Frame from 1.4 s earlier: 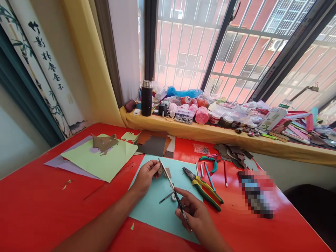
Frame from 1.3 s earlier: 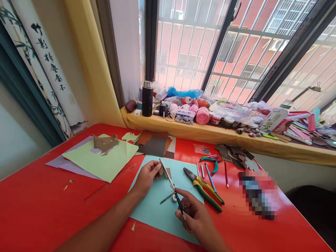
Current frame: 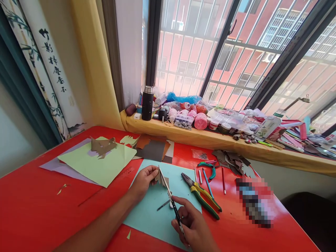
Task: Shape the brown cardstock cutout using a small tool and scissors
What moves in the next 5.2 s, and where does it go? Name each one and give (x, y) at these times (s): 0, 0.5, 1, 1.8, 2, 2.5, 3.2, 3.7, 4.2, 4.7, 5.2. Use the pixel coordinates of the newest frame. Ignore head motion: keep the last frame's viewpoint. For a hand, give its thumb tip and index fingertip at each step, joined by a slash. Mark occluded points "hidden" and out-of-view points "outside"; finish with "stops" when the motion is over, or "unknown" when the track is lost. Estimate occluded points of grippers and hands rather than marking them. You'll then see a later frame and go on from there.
black-handled metal scissors: (171, 198) (170, 197) (172, 198) (178, 196) (180, 195) (223, 204) (240, 214) (237, 214) (236, 212) (233, 208) (233, 213)
small brown cardstock cutout: (163, 181) (163, 180) (164, 182) (164, 178) (164, 179) (173, 188) (184, 206) (184, 206) (185, 205) (180, 191) (176, 197)
left hand: (161, 169)/(160, 173) (161, 169)/(161, 173) (162, 170)/(161, 175) (161, 168)/(160, 173) (162, 169)/(160, 172) (168, 175)/(166, 178) (175, 215)/(181, 210) (176, 210)/(178, 209) (177, 207)/(176, 214) (179, 185)/(179, 188) (174, 188)/(176, 192)
right hand: (170, 218)/(169, 200) (171, 226)/(168, 199) (175, 226)/(169, 200) (175, 208)/(175, 192) (174, 208)/(176, 191) (220, 211)/(220, 198) (240, 229)/(238, 212) (241, 235)/(235, 210) (240, 232)/(234, 213) (238, 232)/(231, 217) (233, 215)/(228, 210)

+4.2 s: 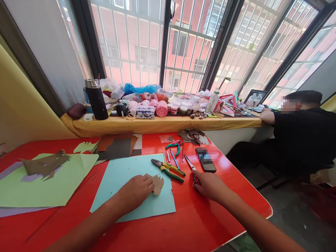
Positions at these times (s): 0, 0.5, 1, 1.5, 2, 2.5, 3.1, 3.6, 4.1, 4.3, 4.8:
small brown cardstock cutout: (156, 184) (145, 174) (142, 181) (147, 183) (144, 190) (149, 180) (145, 176) (149, 177) (143, 179) (146, 186) (148, 185)
left hand: (149, 188)/(150, 194) (142, 170)/(145, 173) (139, 175)/(143, 177) (144, 177)/(147, 181) (145, 175)/(144, 180) (147, 182)/(148, 184) (139, 176)/(139, 180) (144, 182)/(144, 185) (135, 173)/(135, 180) (140, 177)/(138, 185) (137, 176)/(134, 183)
right hand: (198, 183)/(194, 173) (196, 184)/(192, 177) (191, 175)/(188, 173) (148, 169)/(151, 176) (148, 175)/(149, 181) (153, 167)/(154, 175) (152, 170)/(154, 178) (155, 166)/(157, 175) (148, 174)/(152, 183) (148, 175)/(149, 182) (148, 175)/(150, 180)

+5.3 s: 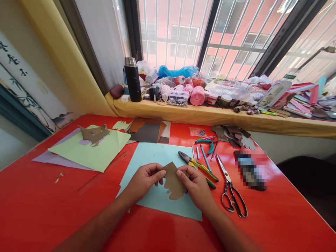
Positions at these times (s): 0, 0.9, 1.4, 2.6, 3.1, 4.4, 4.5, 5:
small brown cardstock cutout: (174, 181) (171, 188) (169, 192) (140, 164) (147, 172) (159, 183) (160, 184) (161, 186)
thin metal rod tool: hidden (158, 176) (158, 176) (158, 176) (156, 176) (163, 174) stops
left hand: (168, 171)/(167, 176) (157, 159)/(156, 169) (168, 180)/(168, 183) (140, 148)/(141, 150) (149, 165)/(151, 159) (161, 168)/(159, 168) (162, 168)/(160, 169) (162, 170)/(160, 171)
right hand: (177, 170)/(176, 176) (174, 173)/(176, 180) (171, 177)/(171, 184) (170, 172)/(169, 173) (163, 175)/(164, 177) (165, 180)/(165, 181) (166, 181)/(165, 183) (166, 180)/(166, 184)

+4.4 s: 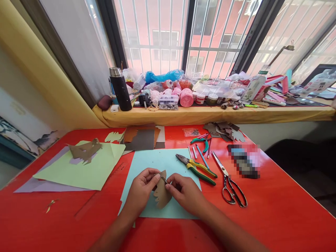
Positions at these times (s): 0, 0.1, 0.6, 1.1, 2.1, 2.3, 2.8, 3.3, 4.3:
small brown cardstock cutout: (162, 190) (163, 191) (165, 192) (164, 192) (167, 188) (168, 189) (167, 189) (161, 191) (173, 193)
left hand: (162, 174)/(160, 175) (163, 175)/(161, 176) (163, 177)/(161, 178) (162, 179)/(162, 181) (164, 178)/(165, 178) (165, 179)/(166, 179) (163, 179)/(166, 177) (158, 179)/(160, 179) (171, 182)/(166, 187)
right hand: (168, 186)/(167, 187) (168, 187)/(168, 188) (169, 186)/(169, 189) (169, 186)/(169, 191) (170, 183)/(170, 189) (169, 184)/(170, 190) (170, 180)/(169, 188) (167, 186)/(167, 192) (172, 178)/(171, 186)

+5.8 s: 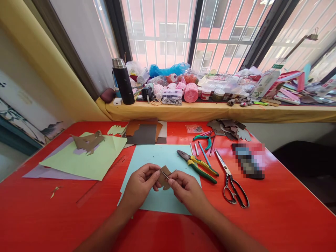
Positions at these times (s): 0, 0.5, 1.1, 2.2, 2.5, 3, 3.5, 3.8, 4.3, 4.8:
small brown cardstock cutout: (164, 178) (165, 180) (170, 173) (171, 176) (169, 170) (168, 175) (168, 175) (167, 175) stops
left hand: (162, 170)/(161, 171) (161, 174)/(160, 176) (163, 172)/(162, 174) (160, 176)/(164, 178) (163, 175)/(165, 168) (161, 172)/(160, 174) stops

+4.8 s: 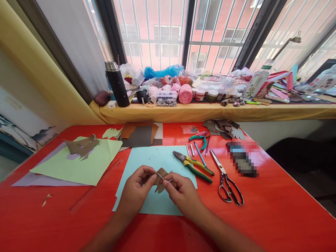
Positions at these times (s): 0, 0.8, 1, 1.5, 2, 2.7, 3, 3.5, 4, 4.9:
small brown cardstock cutout: (161, 179) (159, 187) (158, 186) (155, 176) (156, 178) (158, 175) (158, 174) (159, 178) (161, 176) (159, 170)
thin metal rod tool: (161, 177) (159, 185) (158, 185) (161, 179) (159, 181) (160, 180) (158, 182) (160, 182) (160, 184) (161, 180)
left hand: (157, 173)/(155, 176) (159, 176)/(158, 179) (157, 175)/(155, 179) (151, 168)/(150, 173) (155, 170)/(154, 174) (154, 170)/(155, 174) (156, 171)/(155, 174) (156, 174)/(158, 176) stops
right hand: (163, 180)/(160, 188) (162, 190)/(159, 195) (162, 190)/(160, 195) (163, 183)/(161, 186) (161, 186)/(160, 189) (162, 186)/(161, 188) (160, 187)/(158, 191) (163, 188)/(160, 188) (163, 188)/(160, 188) (161, 181)/(163, 186)

